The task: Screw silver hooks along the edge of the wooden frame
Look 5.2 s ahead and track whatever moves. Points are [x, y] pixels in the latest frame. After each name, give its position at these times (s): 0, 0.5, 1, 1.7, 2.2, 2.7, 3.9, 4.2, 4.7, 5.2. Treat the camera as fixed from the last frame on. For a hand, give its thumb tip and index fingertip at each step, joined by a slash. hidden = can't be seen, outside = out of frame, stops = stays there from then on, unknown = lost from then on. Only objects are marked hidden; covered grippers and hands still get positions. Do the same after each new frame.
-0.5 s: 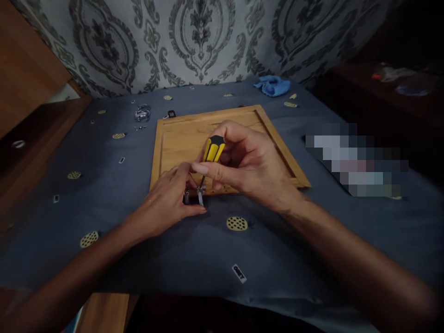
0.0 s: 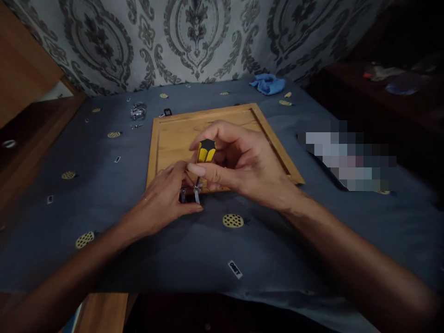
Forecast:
yellow and black screwdriver: [203, 161] [212, 152] [228, 140] [247, 147] [240, 157] [234, 160] [215, 186] stops
left hand: [201, 204]/[195, 181] [199, 204]/[193, 180] [200, 204]/[193, 174] [199, 202]/[191, 173] [201, 203]/[192, 173] [198, 205]/[194, 174] [198, 207]/[195, 173] [195, 209]/[191, 167] [197, 208]/[197, 173] [197, 208]/[197, 173]
right hand: [182, 173]/[200, 161] [185, 163]/[216, 156] [208, 134]/[224, 138] [238, 140]/[239, 148] [230, 152]/[232, 156] [228, 152]/[232, 158] [218, 193]/[202, 192] stops

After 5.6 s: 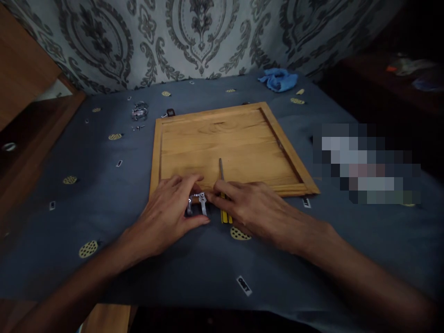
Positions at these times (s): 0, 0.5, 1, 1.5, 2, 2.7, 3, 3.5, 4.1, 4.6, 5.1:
yellow and black screwdriver: [223, 193] [224, 192] [281, 150] [227, 167] [219, 171] [197, 173] [203, 174] [221, 173] [247, 166] [236, 167] [231, 169]
left hand: [203, 217]/[203, 181] [203, 217]/[202, 179] [205, 218]/[202, 181] [204, 215]/[201, 178] [204, 216]/[201, 182] [204, 214]/[201, 187] [204, 214]/[200, 189] [204, 213]/[200, 190] [204, 213]/[200, 181] [203, 215]/[201, 178] [203, 214]/[201, 182]
right hand: [227, 202]/[208, 199] [231, 202]/[206, 199] [255, 152]/[256, 142] [207, 174]/[221, 170] [200, 178]/[218, 177] [184, 188]/[192, 164] [184, 191]/[203, 172] [198, 187]/[220, 175] [214, 159]/[260, 174] [214, 159]/[240, 171] [208, 164]/[239, 174]

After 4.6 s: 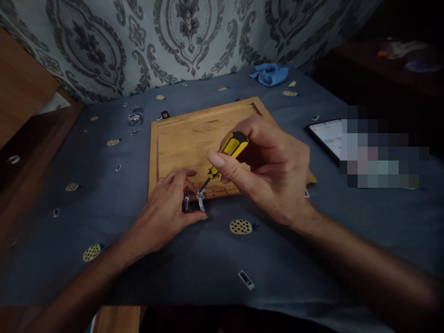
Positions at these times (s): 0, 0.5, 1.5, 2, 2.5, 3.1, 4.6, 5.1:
yellow and black screwdriver: [223, 159] [219, 162] [201, 161] [224, 159] [219, 161] [215, 167] [217, 163] [211, 164]
left hand: [202, 212]/[197, 175] [202, 212]/[197, 179] [205, 210]/[196, 188] [204, 212]/[197, 177] [204, 210]/[196, 182] [206, 210]/[199, 182] [204, 212]/[198, 181] [205, 210]/[198, 188]
right hand: [200, 153]/[228, 163] [196, 158]/[228, 167] [174, 166]/[218, 166] [198, 148]/[239, 163] [198, 156]/[233, 166] [198, 173]/[211, 175] [196, 160]/[227, 171] [194, 174]/[203, 171]

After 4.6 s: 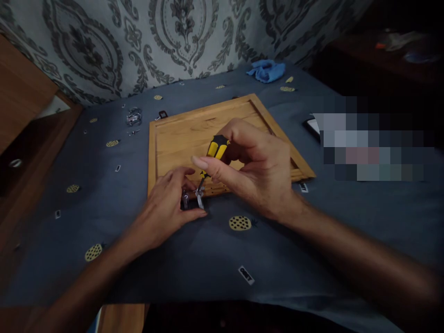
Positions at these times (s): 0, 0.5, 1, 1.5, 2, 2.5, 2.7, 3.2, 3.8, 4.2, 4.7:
yellow and black screwdriver: [212, 158] [206, 160] [202, 165] [233, 130] [224, 143] [220, 148] [214, 152] [205, 167] [216, 156] [212, 158] [206, 169]
right hand: [191, 156]/[223, 166] [190, 170]/[199, 167] [187, 177]/[205, 180] [200, 141]/[233, 151] [212, 132]/[233, 118] [208, 144]/[215, 118] [206, 156]/[198, 121] [199, 173]/[178, 149] [210, 162]/[204, 118] [205, 166]/[193, 126] [195, 181]/[177, 158]

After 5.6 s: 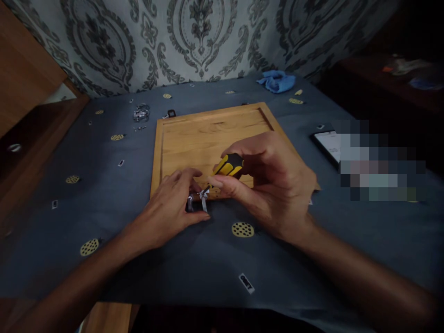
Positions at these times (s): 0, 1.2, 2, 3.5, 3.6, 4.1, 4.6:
yellow and black screwdriver: [224, 169] [222, 167] [222, 171] [219, 172] [219, 172] [249, 157] [228, 169]
right hand: [204, 179]/[225, 171] [203, 183]/[204, 166] [196, 178]/[218, 183] [194, 184]/[220, 188] [196, 180]/[225, 187] [216, 161]/[246, 177] [202, 176]/[228, 183]

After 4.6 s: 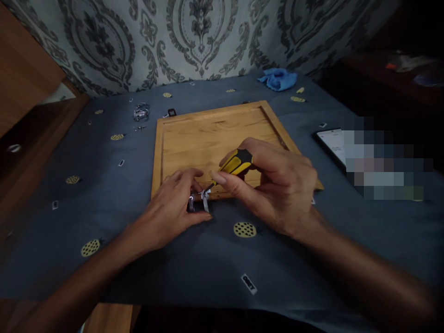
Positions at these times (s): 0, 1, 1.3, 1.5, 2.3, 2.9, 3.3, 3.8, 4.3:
yellow and black screwdriver: [230, 168] [224, 174] [224, 175] [224, 175] [268, 156] [235, 164] [230, 167] [237, 151] [235, 151]
right hand: [204, 176]/[230, 183] [202, 187]/[218, 188] [205, 185]/[219, 189] [204, 187]/[220, 190] [230, 161]/[255, 176] [212, 169]/[231, 177] [212, 171]/[226, 178] [226, 148]/[235, 158] [238, 144]/[238, 137]

